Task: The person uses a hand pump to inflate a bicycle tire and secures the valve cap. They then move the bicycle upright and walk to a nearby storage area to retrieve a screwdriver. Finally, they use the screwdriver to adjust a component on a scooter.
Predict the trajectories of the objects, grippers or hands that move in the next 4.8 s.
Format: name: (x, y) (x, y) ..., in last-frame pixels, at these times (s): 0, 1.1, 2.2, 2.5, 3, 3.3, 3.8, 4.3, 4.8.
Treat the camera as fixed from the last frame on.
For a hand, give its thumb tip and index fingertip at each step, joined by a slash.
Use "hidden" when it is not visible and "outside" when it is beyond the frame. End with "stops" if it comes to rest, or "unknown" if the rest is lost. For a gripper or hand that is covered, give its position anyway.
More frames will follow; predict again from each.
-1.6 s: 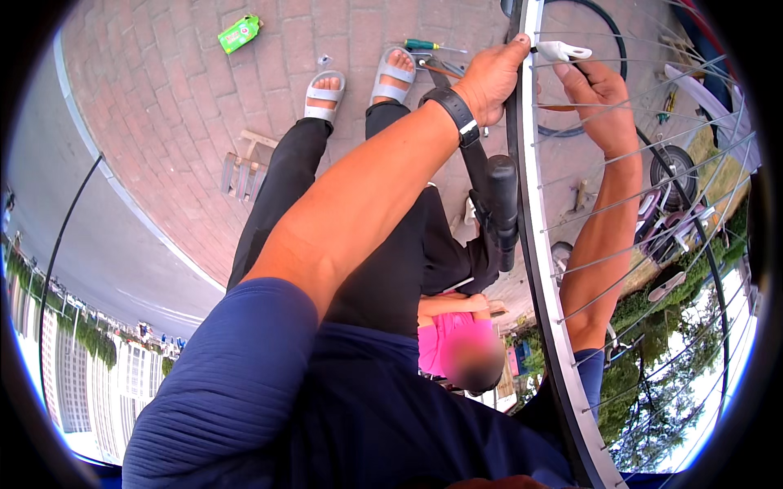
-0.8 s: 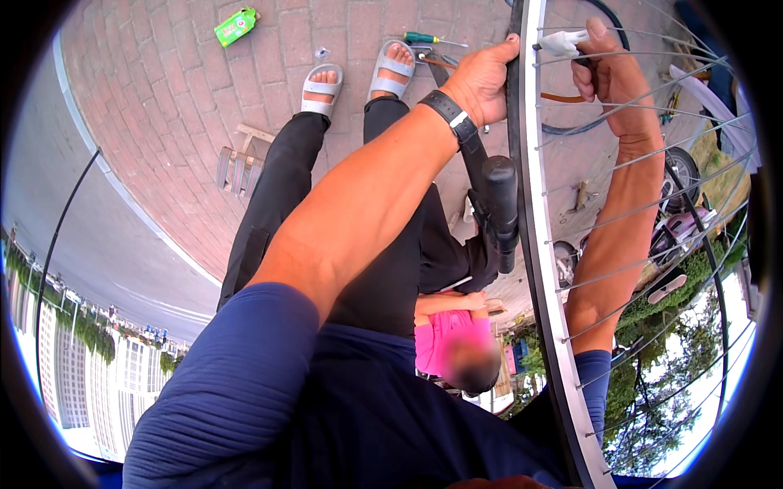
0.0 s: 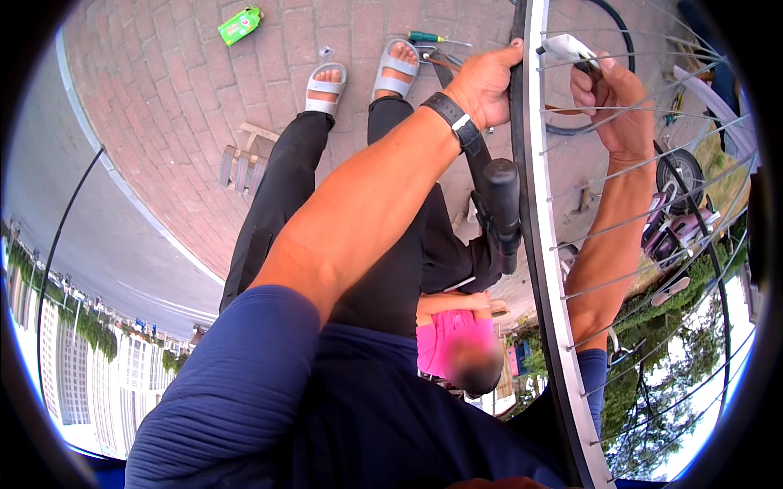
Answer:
black floor pump: (477, 159) (456, 212) (450, 200) (461, 424) (447, 164) (462, 213) (472, 379) (457, 169) (460, 487)
white pump nozzle on orange hose: (568, 49) (646, 61) stops
left hand: (517, 36)/(540, 51) (498, 227)/(474, 229) (416, 254)/(418, 240) (437, 468)/(439, 465) (403, 213)/(408, 201) (416, 269)/(421, 257) (436, 437)/(441, 433) (415, 216)/(423, 197) outside
right hand: (609, 58)/(586, 65) (443, 276)/(474, 243) (453, 269)/(466, 225) (446, 425)/(477, 402) (438, 222)/(449, 179) (446, 281)/(468, 241) (419, 403)/(467, 370) (433, 236)/(462, 185) (428, 470)/(468, 454)

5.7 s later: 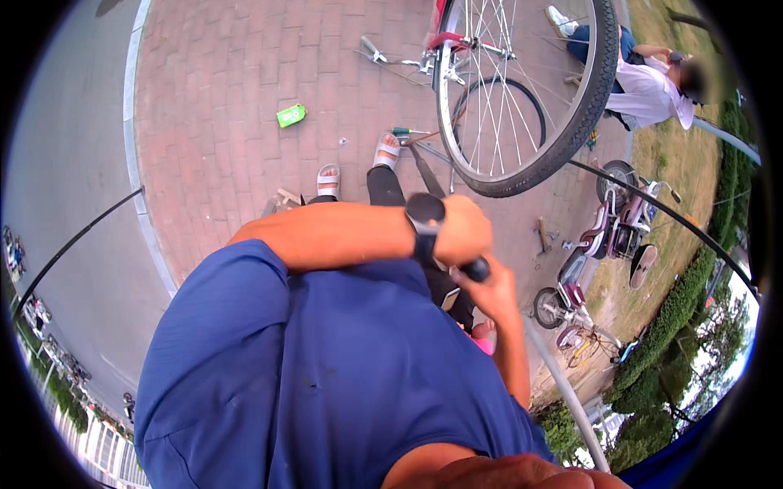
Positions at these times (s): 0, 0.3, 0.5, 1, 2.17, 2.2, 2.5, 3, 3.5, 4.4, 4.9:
black floor pump: (434, 187) (432, 181) (414, 166) (423, 179) (438, 208) (444, 216) (418, 165) (422, 167) (425, 176) (452, 223) (416, 166)
left hand: (454, 256)/(461, 246) (454, 255)/(457, 250) (398, 192)/(401, 187) (429, 239)/(432, 231) (460, 296)/(462, 286) (472, 320)/(472, 310) (414, 212)/(414, 206) (412, 208)/(415, 202) (425, 239)/(425, 231) (484, 342)/(484, 335) (402, 193)/(404, 187)
right hand: (456, 276)/(469, 255) (444, 273)/(460, 248) (409, 209)/(423, 189) (434, 262)/(452, 236) (460, 311)/(474, 277) (468, 332)/(484, 293) (414, 227)/(431, 202) (422, 231)/(440, 203) (421, 254)/(441, 226) (473, 347)/(484, 321) (413, 205)/(428, 184)

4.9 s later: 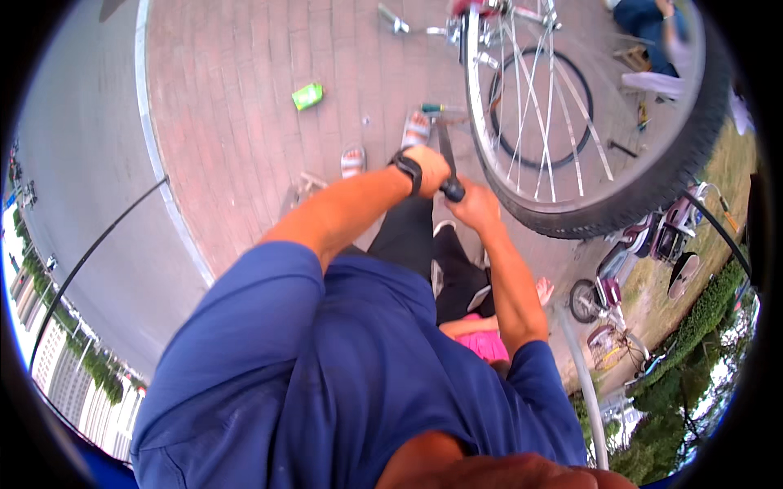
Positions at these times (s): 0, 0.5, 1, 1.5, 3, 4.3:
black floor pump: (447, 156) (458, 282) (446, 157) (465, 242) (449, 166) (444, 161)
left hand: (429, 188)/(432, 181) (482, 392)/(484, 385) (425, 196)/(427, 189) (475, 339)/(480, 331) (433, 214)/(433, 210) (426, 196)/(426, 192)
right hand: (442, 203)/(460, 177) (480, 389)/(503, 360) (438, 209)/(456, 180) (472, 345)/(502, 305) (436, 228)/(458, 198) (433, 214)/(452, 190)

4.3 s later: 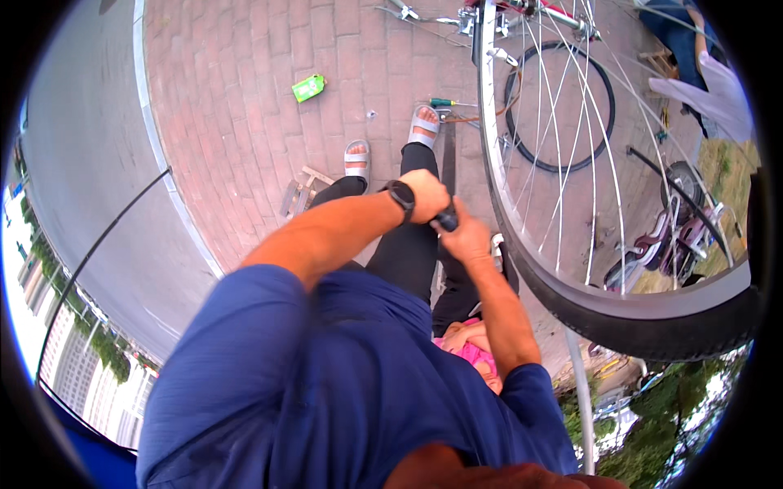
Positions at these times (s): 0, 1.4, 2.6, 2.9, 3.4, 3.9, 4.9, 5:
black floor pump: (449, 171) (469, 158) (518, 289) (518, 289) (518, 289) (481, 191) (469, 187) (469, 184)
spoked bicycle wheel with black tire: (606, 122) (606, 122) (637, 126) (635, 125) (619, 126) (605, 129) stops
left hand: (427, 210)/(428, 204) (459, 190)/(462, 185) (634, 314)/(640, 263) (634, 311)/(637, 271) (625, 306)/(631, 264) (456, 195)/(476, 165) (451, 238)/(454, 232) (452, 237)/(453, 231)
right hand: (436, 227)/(458, 200) (474, 218)/(495, 191) (609, 309)/(616, 251) (610, 315)/(618, 256) (600, 309)/(612, 247) (493, 239)/(509, 211) (464, 253)/(483, 223) (466, 252)/(481, 222)

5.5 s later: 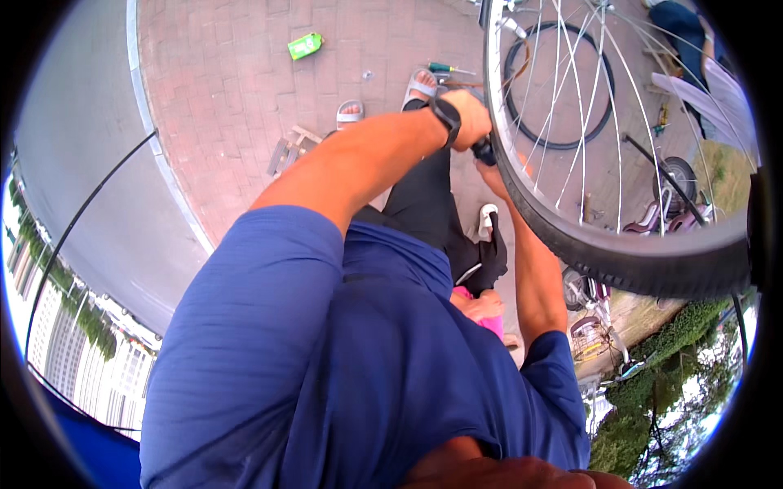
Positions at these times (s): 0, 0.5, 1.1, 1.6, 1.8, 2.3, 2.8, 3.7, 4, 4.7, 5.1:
black floor pump: (471, 128) (449, 150) (463, 146) (469, 121) (470, 121) (467, 119) (468, 118) (468, 118) (462, 120) (417, 132) (428, 146)
white pump nozzle on orange hose: (513, 27) (513, 27) (513, 51) (515, 24) (516, 20) (513, 23) (511, 23) (534, 24) (543, 90) (466, 191) (443, 183)
left hand: (463, 137)/(468, 134) (428, 176)/(431, 171) (447, 187)/(450, 182) (461, 168)/(463, 162) (462, 172)/(464, 166) (462, 177)/(466, 174) (466, 177)/(468, 172) (461, 177)/(464, 172) (449, 165)/(449, 161) (399, 194)/(408, 176) (407, 235)/(415, 223)
right hand: (481, 170)/(492, 153) (550, 147)/(554, 139) (517, 42)/(529, 61) (513, 27)/(526, 31) (509, 15)/(525, 27) (505, 22)/(525, 36) (504, 22)/(519, 36) (532, 14)/(521, 17) (540, 78)/(538, 89) (459, 189)/(462, 195) (440, 182)/(436, 186)

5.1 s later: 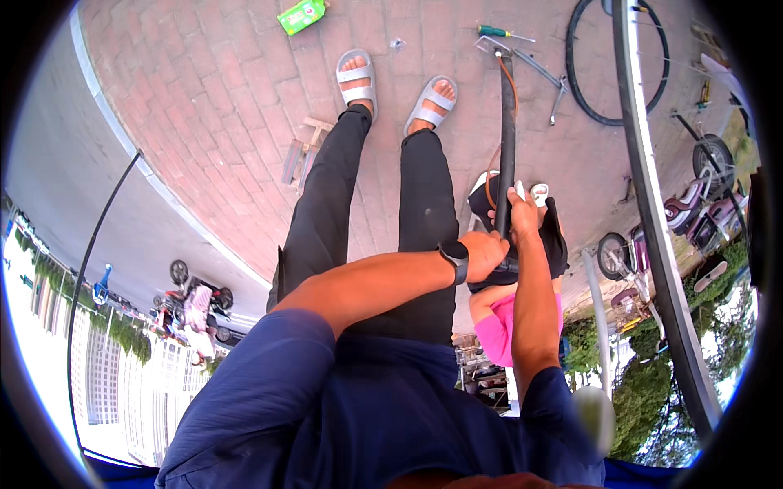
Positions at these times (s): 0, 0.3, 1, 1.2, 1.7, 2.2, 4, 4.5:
black floor pump: (508, 153) (498, 143) (470, 110) (470, 98) stops
white pump nozzle on orange hose: (519, 191) (501, 204) (458, 159) (506, 118) (544, 98) stops
spoked bicycle wheel with black tire: (679, 159) (679, 159) hidden hidden hidden hidden (693, 111) (682, 88)
small black valve cap: hidden hidden hidden hidden (537, 57) (516, 73) (701, 266) (703, 289)
left hand: (486, 265)/(495, 250) (478, 215)/(472, 196) (434, 148)/(432, 131) (435, 146)/(433, 127) (434, 131)/(432, 112) (441, 137)/(436, 120) (630, 371)/(676, 340) (631, 370)/(674, 335)
right hand: (513, 188)/(507, 191) (494, 199)/(492, 198) (454, 164)/(462, 156) (505, 122)/(507, 118) (536, 54)/(545, 54) (519, 67)/(518, 71) (707, 273)/(701, 260) (709, 298)/(701, 279)

